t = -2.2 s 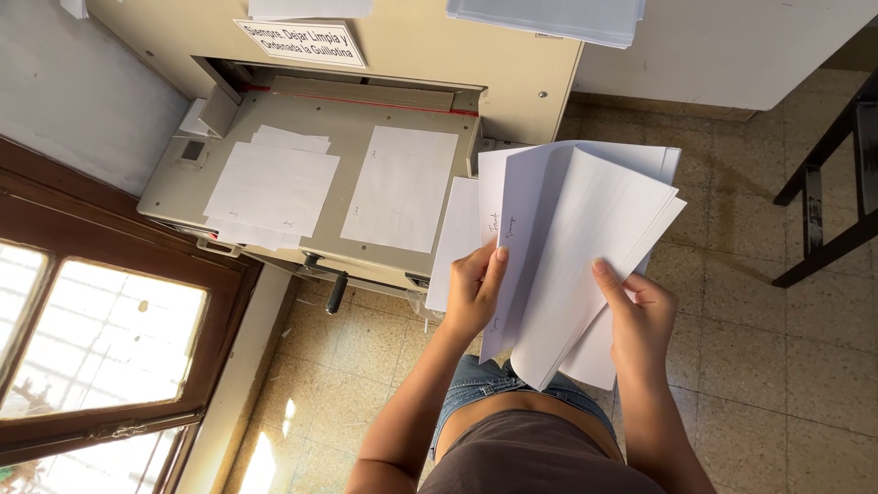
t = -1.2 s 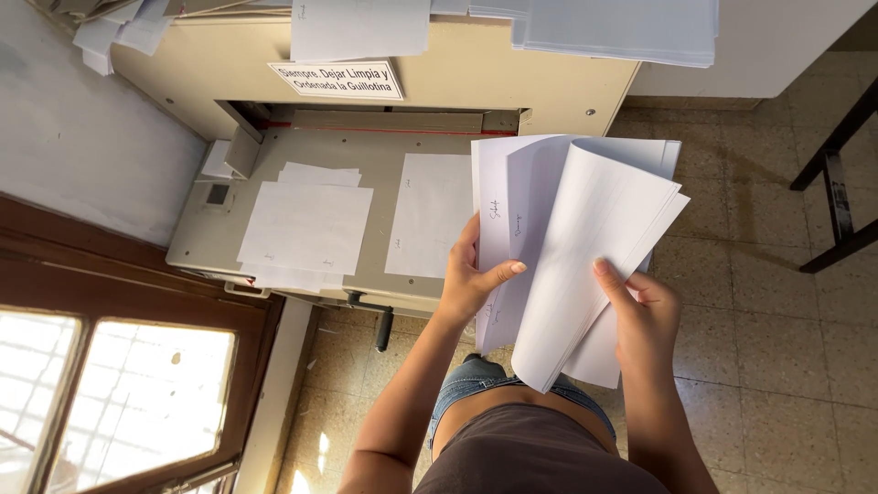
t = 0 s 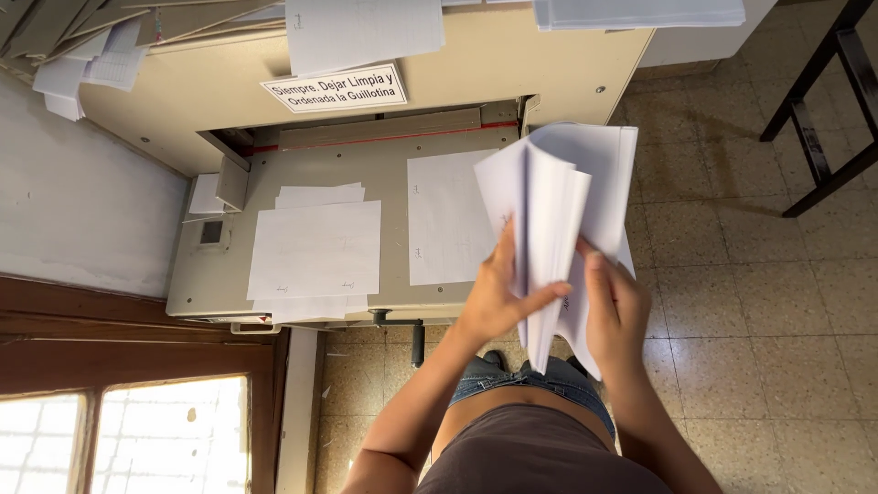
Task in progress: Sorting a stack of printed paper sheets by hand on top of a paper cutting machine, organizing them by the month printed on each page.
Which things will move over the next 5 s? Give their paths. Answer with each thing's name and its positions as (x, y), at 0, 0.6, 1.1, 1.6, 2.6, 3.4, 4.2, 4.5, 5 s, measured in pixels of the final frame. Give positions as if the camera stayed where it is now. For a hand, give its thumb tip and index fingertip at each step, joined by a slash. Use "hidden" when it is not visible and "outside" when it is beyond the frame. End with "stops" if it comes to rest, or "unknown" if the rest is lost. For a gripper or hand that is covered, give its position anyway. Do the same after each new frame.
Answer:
stack of printed white sheets (Julio/Agosto): (560, 240) (571, 251) (573, 249) (613, 230) (691, 207) (699, 208) (694, 202) (684, 203) (685, 211)
left hand: (567, 285)/(514, 206) (494, 240)/(500, 212) (501, 252)/(487, 194) (564, 239)/(573, 211) (650, 221)/(620, 175) (639, 209)/(638, 184) (624, 214)/(600, 175) (613, 201)/(619, 185) (623, 214)/(631, 217)
right hand: (597, 254)/(574, 238) (605, 266)/(608, 243) (598, 267)/(606, 241) (645, 231)/(696, 177) (703, 213)/(699, 220) (717, 210)/(712, 221) (723, 204)/(719, 215) stops

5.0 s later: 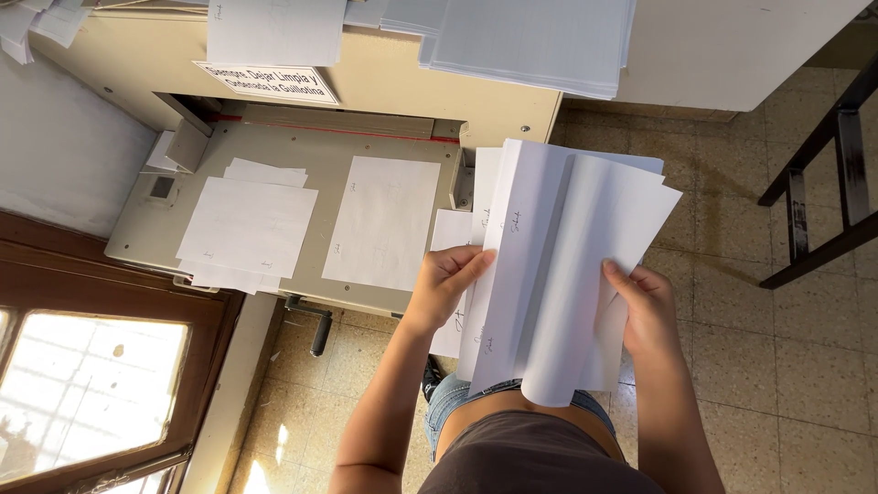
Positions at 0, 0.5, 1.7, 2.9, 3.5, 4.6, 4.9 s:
stack of printed white sheets (Julio/Agosto): (562, 268) (558, 282) (516, 286) (515, 264) (516, 252) (523, 250) (523, 252)
left hand: (487, 259)/(497, 263) (480, 255)/(464, 200) (441, 232)/(437, 187) (461, 268)/(468, 244) (486, 279)/(479, 236) (483, 289)/(483, 245) (484, 288)/(484, 245)
right hand: (615, 271)/(611, 277) (610, 284)/(607, 290) (574, 294)/(572, 297) (554, 285)/(553, 289) (503, 263)/(503, 277) (502, 272)/(521, 267) (501, 274)/(519, 269)

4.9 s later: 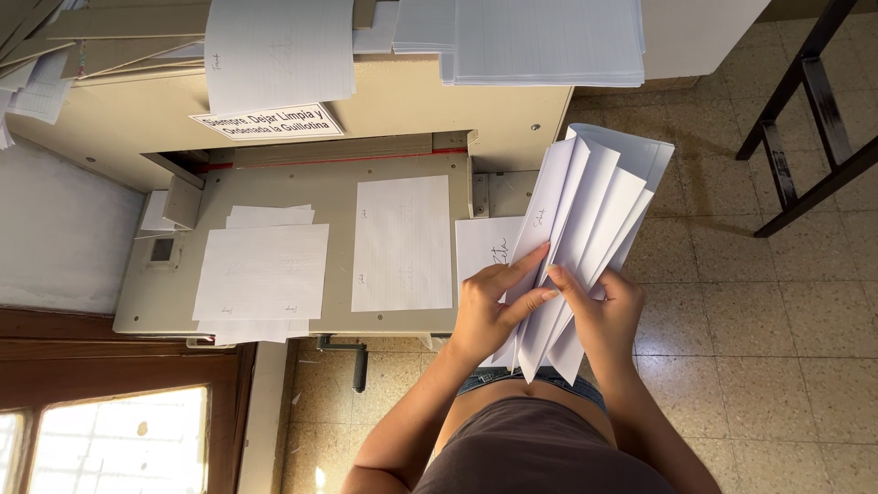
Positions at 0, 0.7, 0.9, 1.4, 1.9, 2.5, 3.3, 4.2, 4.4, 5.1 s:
left hand: (551, 294)/(542, 251) (540, 284)/(539, 251) (541, 282)/(538, 252) (559, 296)/(549, 253) (556, 286)/(549, 252) (557, 284)/(552, 252) (561, 288)/(550, 254) (565, 293)/(557, 255) (571, 291)/(566, 252) (495, 261)/(520, 274)
right hand: (555, 276)/(571, 267) (589, 265)/(661, 225) (583, 262)/(575, 226) (553, 266)/(581, 228) (561, 262)/(584, 227) (570, 261)/(590, 225) (571, 263)/(587, 232) (555, 262)/(585, 225) (567, 258)/(585, 223) (580, 257)/(567, 234)

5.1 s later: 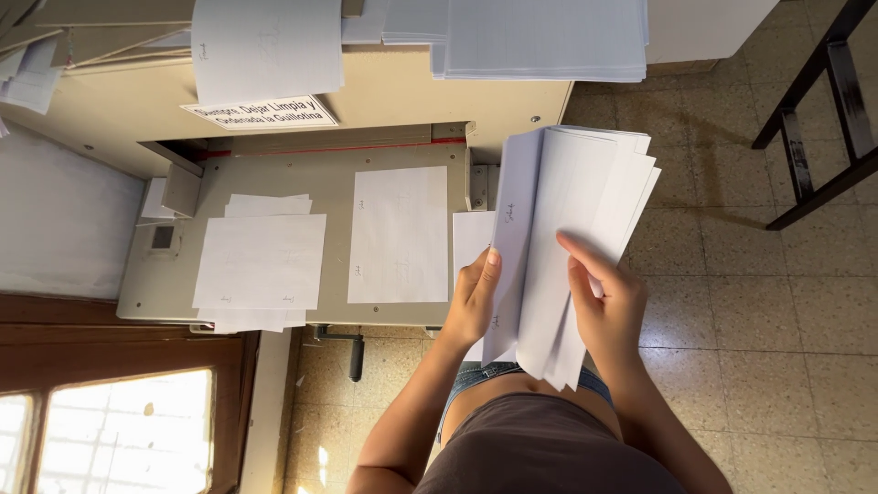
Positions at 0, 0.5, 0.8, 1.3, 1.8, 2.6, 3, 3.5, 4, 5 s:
stack of printed white sheets (Julio/Agosto): (562, 250) (598, 255) (613, 258) (652, 275) (675, 282) (676, 285) (681, 287) (665, 279) (664, 282) (658, 281)
left hand: (488, 259)/(514, 271) (539, 245)/(561, 232) (567, 265)/(582, 283) (629, 288)/(618, 308) (647, 296)/(634, 309) (666, 305)/(643, 312) (685, 314)/(654, 315) (615, 287)/(628, 308) (618, 291)/(639, 289) (613, 317)/(618, 280)
right hand: (572, 260)/(558, 236) (569, 269)/(589, 238) (594, 276)/(610, 243) (626, 291)/(642, 259) (650, 289)/(663, 260) (657, 293)/(667, 257) (656, 289)/(670, 253) (667, 279)/(660, 268) (637, 290)/(651, 269) (631, 299)/(650, 274)

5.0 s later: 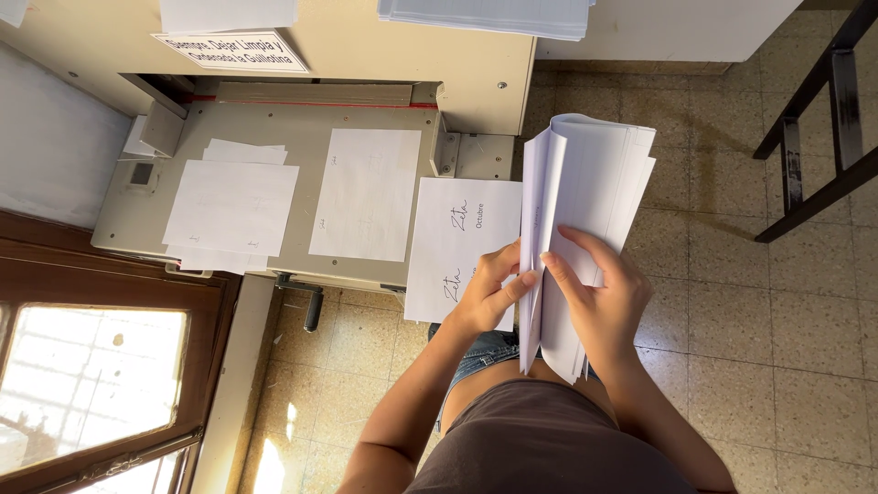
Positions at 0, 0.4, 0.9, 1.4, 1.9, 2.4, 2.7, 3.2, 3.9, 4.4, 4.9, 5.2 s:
stack of printed white sheets (Julio/Agosto): (576, 242) (579, 243) (581, 243) (580, 236) (579, 232) (566, 221) (547, 212) (510, 208) (462, 207) (443, 215) (432, 223) (420, 223)
left hand: (534, 275)/(547, 242) (547, 279)/(550, 227) (554, 285)/(540, 216) (552, 276)/(542, 213) (530, 262)/(547, 236) (510, 247)/(523, 259) (498, 239)/(494, 265) (444, 220)/(454, 249) (381, 226)/(407, 178) (365, 244)/(387, 184) (335, 245)/(373, 186) (341, 246)/(278, 200)
right hand: (543, 253)/(564, 231) (543, 252)/(560, 233) (543, 253)/(558, 232) (545, 247)/(560, 225) (549, 240)/(563, 219) (548, 231)/(556, 214) (541, 224)/(547, 227) (520, 215)/(517, 228) (478, 226)/(476, 223) (454, 230)/(453, 226) (450, 242)/(451, 236) (444, 245)/(446, 237)

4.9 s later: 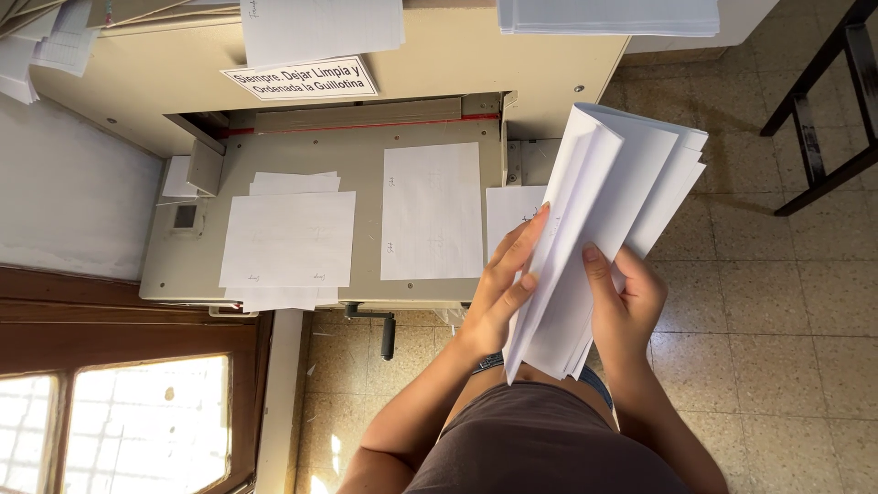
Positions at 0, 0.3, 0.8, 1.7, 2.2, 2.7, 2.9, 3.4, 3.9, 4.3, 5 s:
stack of printed white sheets (Julio/Agosto): (597, 239) (580, 240) (551, 257) (555, 262) (581, 249) (563, 271) (563, 270) (549, 267) (641, 268) (555, 267) (562, 246)
left hand: (535, 274)/(542, 207) (497, 273)/(454, 233) (488, 266)/(499, 240) (476, 264)/(477, 254) (519, 254)/(461, 192) (545, 273)/(529, 256) (519, 251)/(518, 257) (510, 279)/(496, 271) (610, 333)/(614, 296) (515, 292)/(497, 283) (538, 288)/(528, 278)
right hand: (594, 255)/(589, 249) (587, 259)/(585, 250) (563, 276)/(560, 269) (566, 282)/(557, 278) (620, 255)/(604, 254) (595, 243)/(588, 226) (600, 243)/(596, 218) (604, 248)/(617, 228) (595, 264)/(603, 248) (587, 249)/(600, 239) (595, 261)/(600, 230)

